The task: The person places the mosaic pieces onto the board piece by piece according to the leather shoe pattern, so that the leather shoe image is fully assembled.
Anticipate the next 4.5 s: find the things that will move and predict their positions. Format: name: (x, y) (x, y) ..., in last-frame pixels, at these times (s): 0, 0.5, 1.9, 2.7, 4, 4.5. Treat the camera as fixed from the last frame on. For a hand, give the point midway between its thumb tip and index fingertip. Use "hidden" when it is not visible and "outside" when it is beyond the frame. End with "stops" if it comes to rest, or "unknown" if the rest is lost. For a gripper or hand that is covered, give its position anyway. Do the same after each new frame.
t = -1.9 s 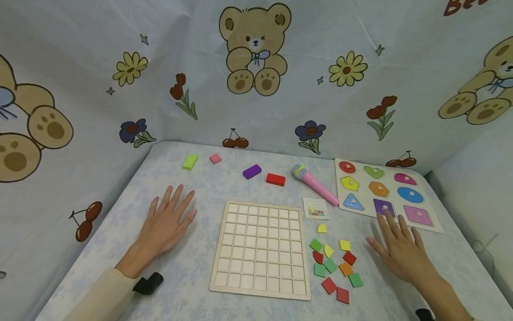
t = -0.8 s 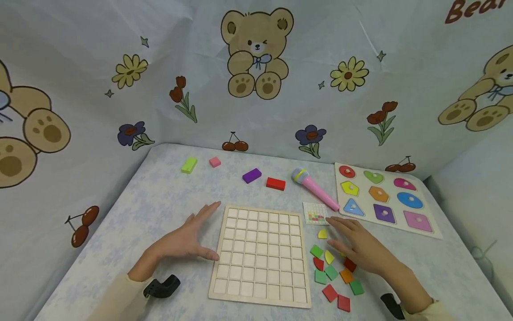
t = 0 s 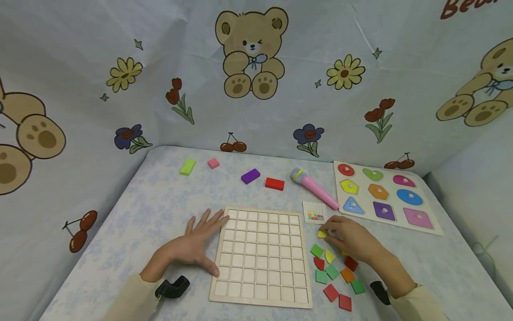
yellow quarter-circle mosaic piece: (322, 235) (295, 226) (239, 245) stops
right hand: (326, 238) (300, 230) (243, 248) (252, 245) (337, 254) (330, 260)

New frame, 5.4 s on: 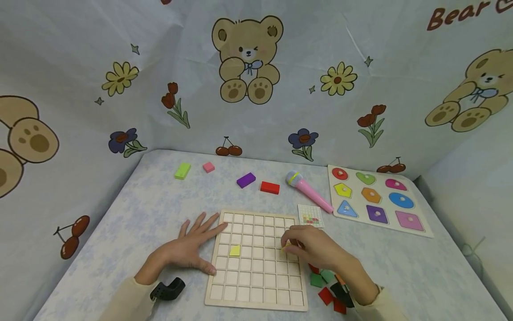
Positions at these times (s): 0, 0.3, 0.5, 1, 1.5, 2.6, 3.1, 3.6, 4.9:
yellow quarter-circle mosaic piece: (284, 249) (274, 244) (267, 241) (259, 250) stops
yellow square mosaic piece: (340, 254) (340, 254) (340, 254) (340, 254) (340, 254) (340, 253) (343, 251) (309, 248) (249, 264)
right hand: (286, 250) (273, 249) (270, 245) (262, 249) (262, 254) (334, 255) (341, 256) (308, 252) (251, 269)

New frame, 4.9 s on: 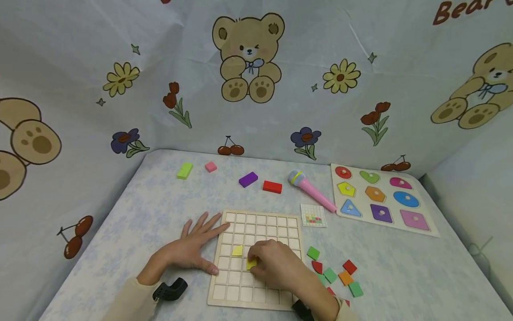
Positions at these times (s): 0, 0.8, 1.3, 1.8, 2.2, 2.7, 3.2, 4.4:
orange square mosaic piece: (345, 278) (345, 278) (345, 278) (345, 278) (346, 278) (347, 279) (323, 268) (238, 262)
right hand: (253, 269) (262, 270) (313, 269) (339, 277) (346, 281) (349, 283) (324, 268) (241, 260)

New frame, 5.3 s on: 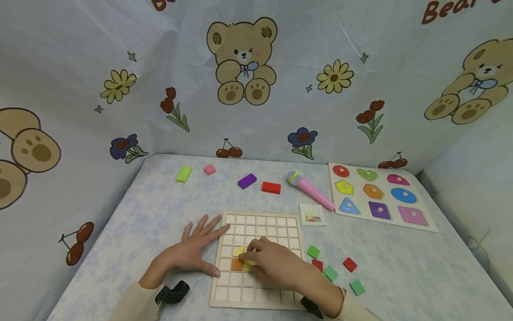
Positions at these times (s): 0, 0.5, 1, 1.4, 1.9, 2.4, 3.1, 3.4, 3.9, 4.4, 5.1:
bright green square mosaic piece: (313, 251) (313, 251) (313, 252) (311, 250) (309, 257) (310, 254) (315, 246) (284, 256) (241, 267) (235, 277) (235, 280)
right hand: (248, 265) (300, 251) (314, 257) (311, 254) (308, 252) (311, 259) (312, 252) (283, 261) (241, 274) (236, 283) (235, 285)

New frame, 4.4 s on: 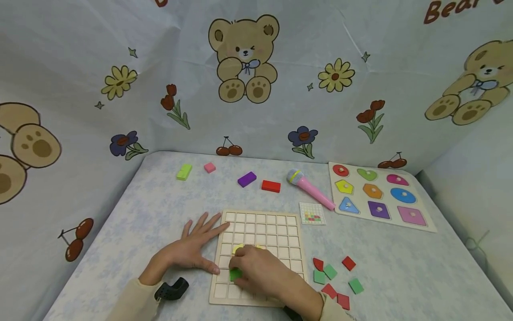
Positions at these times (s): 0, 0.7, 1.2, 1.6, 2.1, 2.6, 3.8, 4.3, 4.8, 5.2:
red square mosaic piece: (349, 263) (349, 263) (349, 263) (349, 263) (349, 263) (349, 263) (276, 263) (249, 276) stops
right hand: (235, 280) (235, 282) (238, 278) (274, 280) (316, 271) (344, 267) (277, 269) (250, 282) (247, 283) (246, 284)

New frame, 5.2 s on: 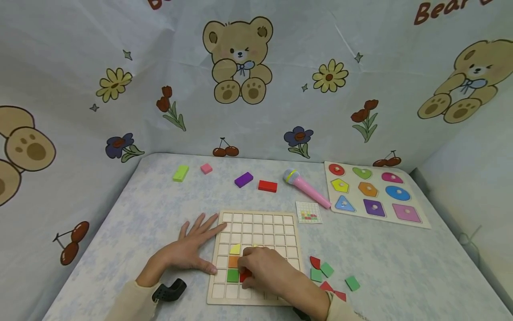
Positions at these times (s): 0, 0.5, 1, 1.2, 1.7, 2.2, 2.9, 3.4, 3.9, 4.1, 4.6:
red square mosaic piece: (326, 287) (326, 287) (326, 287) (326, 287) (328, 288) (310, 278) (260, 275) stops
right hand: (244, 284) (249, 287) (294, 283) (312, 286) (324, 294) (307, 286) (260, 281) (259, 287) (284, 280) (303, 275) (329, 278)

